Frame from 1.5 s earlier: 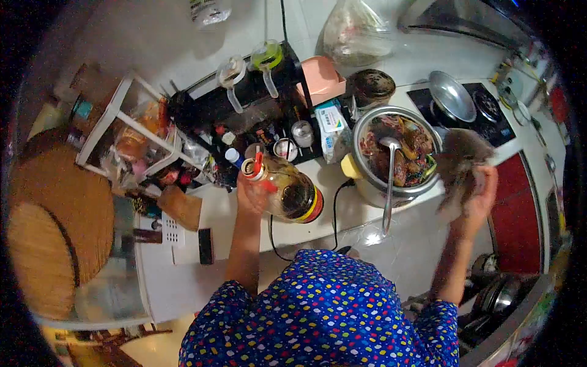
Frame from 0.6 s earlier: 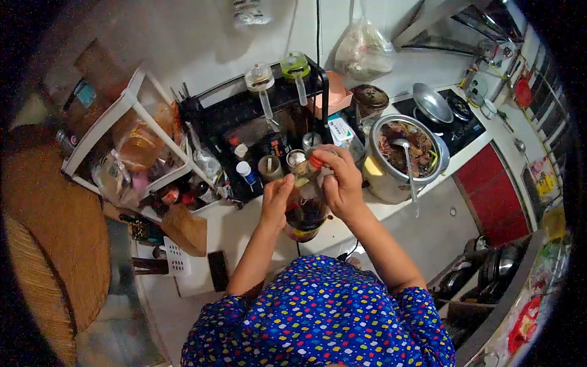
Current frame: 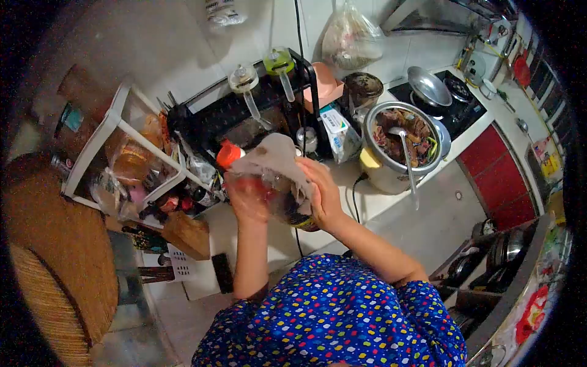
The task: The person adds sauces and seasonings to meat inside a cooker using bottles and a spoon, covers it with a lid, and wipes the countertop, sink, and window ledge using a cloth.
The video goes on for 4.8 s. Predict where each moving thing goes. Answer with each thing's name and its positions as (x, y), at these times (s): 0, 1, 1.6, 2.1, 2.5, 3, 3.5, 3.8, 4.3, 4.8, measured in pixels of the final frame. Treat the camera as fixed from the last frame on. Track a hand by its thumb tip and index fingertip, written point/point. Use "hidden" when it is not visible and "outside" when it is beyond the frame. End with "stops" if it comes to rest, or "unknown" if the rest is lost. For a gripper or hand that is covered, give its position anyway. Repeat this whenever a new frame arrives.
large soy sauce bottle with red cap: (275, 190) (298, 199) (264, 184) (267, 183) (249, 197) (228, 185) (254, 172) (268, 188) (195, 123) (191, 81)
grey-brown cloth: (278, 165) (352, 148) (322, 184) (318, 198) (319, 172) (271, 227) (289, 144) (271, 156) (327, 188) (344, 212)
left hand: (225, 169)/(245, 157) (245, 180)/(265, 175) (202, 168)/(222, 146) (199, 177)/(222, 150) (186, 197)/(203, 173) (173, 199)/(190, 180) (216, 186)/(239, 174) (207, 181)/(226, 168) (147, 132)/(166, 129) (163, 72)/(175, 75)
right hand: (311, 183)/(300, 163) (360, 122)/(344, 119) (324, 188)/(322, 174) (326, 177)/(304, 178) (317, 190)/(317, 179) (301, 175)/(292, 163) (256, 188)/(249, 151) (277, 154)/(262, 148) (347, 170)/(333, 169) (369, 191)/(356, 193)

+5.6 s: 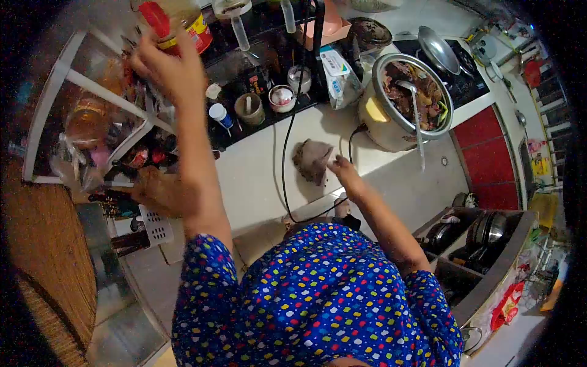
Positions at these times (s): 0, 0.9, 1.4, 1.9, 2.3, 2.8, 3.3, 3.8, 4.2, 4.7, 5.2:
grey-brown cloth: (313, 161) (327, 168) (288, 148) (320, 185) (295, 157) (307, 156) (321, 174) stops
long metal ladle: (416, 116) (416, 116) (416, 116) (416, 116) (416, 116) (416, 116) (418, 116) (448, 110) (456, 114) (458, 113) (452, 134)
left hand: (187, 37)/(167, 34) (334, 192)/(333, 172) (309, 159)/(290, 142) (322, 204)/(327, 189) (308, 166)/(302, 152) (321, 174)/(313, 153) (330, 200)/(332, 177) stops
right hand: (329, 160)/(329, 154) (355, 206)/(351, 202) (357, 217)/(354, 211) (351, 208)/(347, 202) (352, 208)/(348, 202) (409, 201)/(413, 191) (418, 164)/(421, 147) (449, 153)/(450, 138) (456, 150)/(458, 138) (458, 148)/(459, 135) (463, 191)/(465, 181)

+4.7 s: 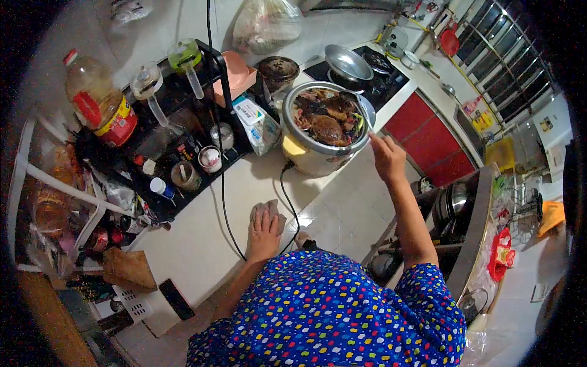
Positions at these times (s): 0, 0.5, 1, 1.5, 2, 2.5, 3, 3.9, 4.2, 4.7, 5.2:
grey-brown cloth: (267, 217) (267, 216) (267, 216) (265, 216) (252, 208) (252, 208) (252, 208) (253, 206) (253, 208) (248, 211) (245, 215)
long metal ladle: (365, 116) (361, 137) (356, 141) (355, 142) (360, 114) (361, 112) (359, 121) (352, 111) (342, 121) (334, 109) (336, 113)
left hand: (280, 237)/(276, 215) (280, 236)/(277, 214) (279, 237)/(276, 215) (278, 236)/(274, 215) (269, 222)/(258, 204) (269, 222)/(257, 203) (269, 222)/(257, 203) (271, 223)/(258, 204) (267, 225)/(258, 205) (267, 233)/(266, 219) (266, 243)/(259, 228)
right hand: (374, 146)/(369, 135) (390, 181)/(385, 171) (378, 183)/(374, 173) (378, 177)/(370, 167) (375, 145)/(369, 132) (373, 150)/(368, 138) (369, 157)/(365, 148) (367, 163)/(362, 148) (367, 167)/(362, 148) (355, 152)/(350, 136) (363, 150)/(360, 136)

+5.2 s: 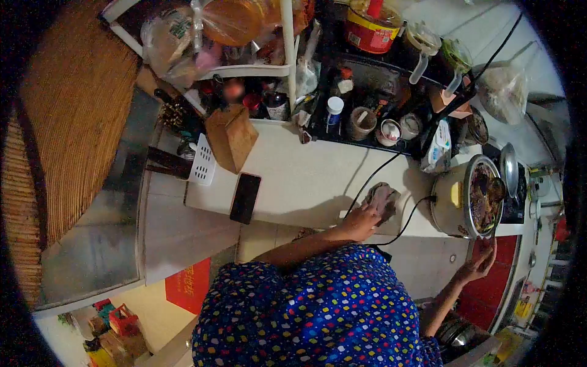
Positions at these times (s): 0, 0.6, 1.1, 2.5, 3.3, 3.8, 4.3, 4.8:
grey-brown cloth: (380, 200) (382, 201) (383, 200) (377, 204) (385, 207) (394, 208) (401, 209) (390, 208)
long metal ladle: (495, 210) (492, 213) (489, 219) (507, 233) (514, 234) (521, 195) (513, 181) (513, 180)
left hand: (372, 234)/(378, 219) (370, 241)/(376, 234) (374, 236)/(380, 230) (378, 238)/(387, 206) (388, 239)/(396, 209) (390, 240)/(404, 206) (403, 231)/(406, 211) (388, 237)/(401, 203)
right hand: (489, 251)/(494, 240) (489, 255)/(493, 243) (486, 260)/(490, 250) (505, 271)/(508, 264) (518, 266)/(517, 259) (531, 213)/(529, 208) (524, 200)/(520, 197) (498, 204)/(501, 198)

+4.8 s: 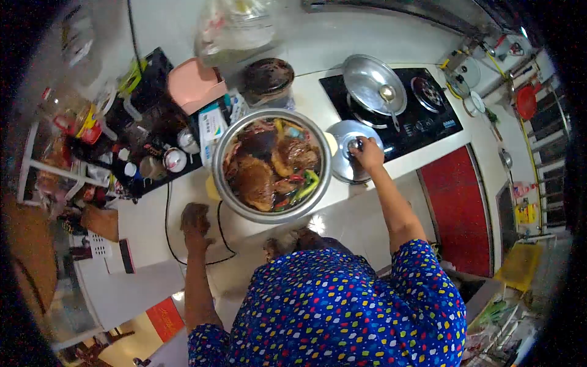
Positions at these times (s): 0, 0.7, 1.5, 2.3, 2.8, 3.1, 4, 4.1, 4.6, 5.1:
grey-brown cloth: (194, 218) (195, 214) (194, 212) (195, 212) (192, 205) (201, 193) (195, 212) (204, 224) (247, 223) (295, 216)
round steel cooker lid: (353, 150) (387, 181) (267, 161) stops
left hand: (214, 241)/(201, 211) (213, 238)/(201, 210) (214, 235)/(201, 211) (215, 234)/(202, 211) (206, 214)/(196, 201) (208, 204)/(203, 193) (200, 222)/(201, 213) (209, 231)/(212, 221) (251, 232)/(252, 225) (294, 225)/(301, 221)
right hand: (354, 148)/(361, 137) (393, 180)/(403, 171) (260, 164)/(265, 144) (258, 162)/(264, 143) (295, 205)/(294, 199) (255, 247)/(252, 244) (250, 257)/(246, 253) (255, 258)/(251, 253) (273, 257)/(272, 252) (293, 250)/(293, 246)

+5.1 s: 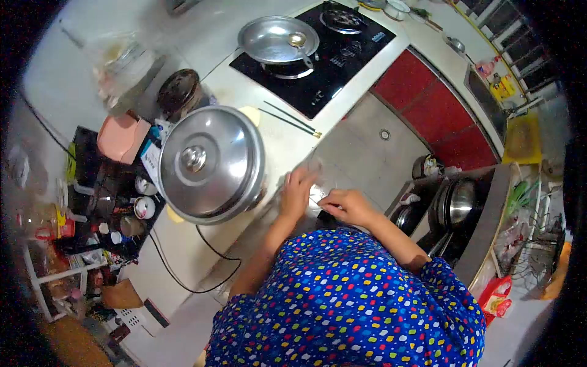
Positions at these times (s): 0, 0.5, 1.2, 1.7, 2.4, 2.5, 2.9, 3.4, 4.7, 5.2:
grey-brown cloth: (306, 174) (275, 174) (301, 137) (350, 118) (423, 94) (432, 94) (412, 70) (446, 79) (457, 121) (471, 134)
left hand: (310, 184)/(314, 175) (279, 181)/(276, 173) (303, 145)/(303, 129) (347, 129)/(354, 115) (419, 87)/(424, 90) (430, 84)/(435, 88) (417, 83)/(415, 70) (448, 91)/(449, 82) (456, 118)/(456, 123) (458, 83)/(456, 89)
right hand: (327, 208)/(323, 204) (343, 200)/(342, 196) (379, 212)/(380, 207) (385, 188)/(384, 183) (426, 162)/(425, 158) (429, 167)/(429, 162) (437, 187)/(435, 182) (459, 160)/(454, 160) (453, 130)/(456, 129) (468, 137)/(475, 139)

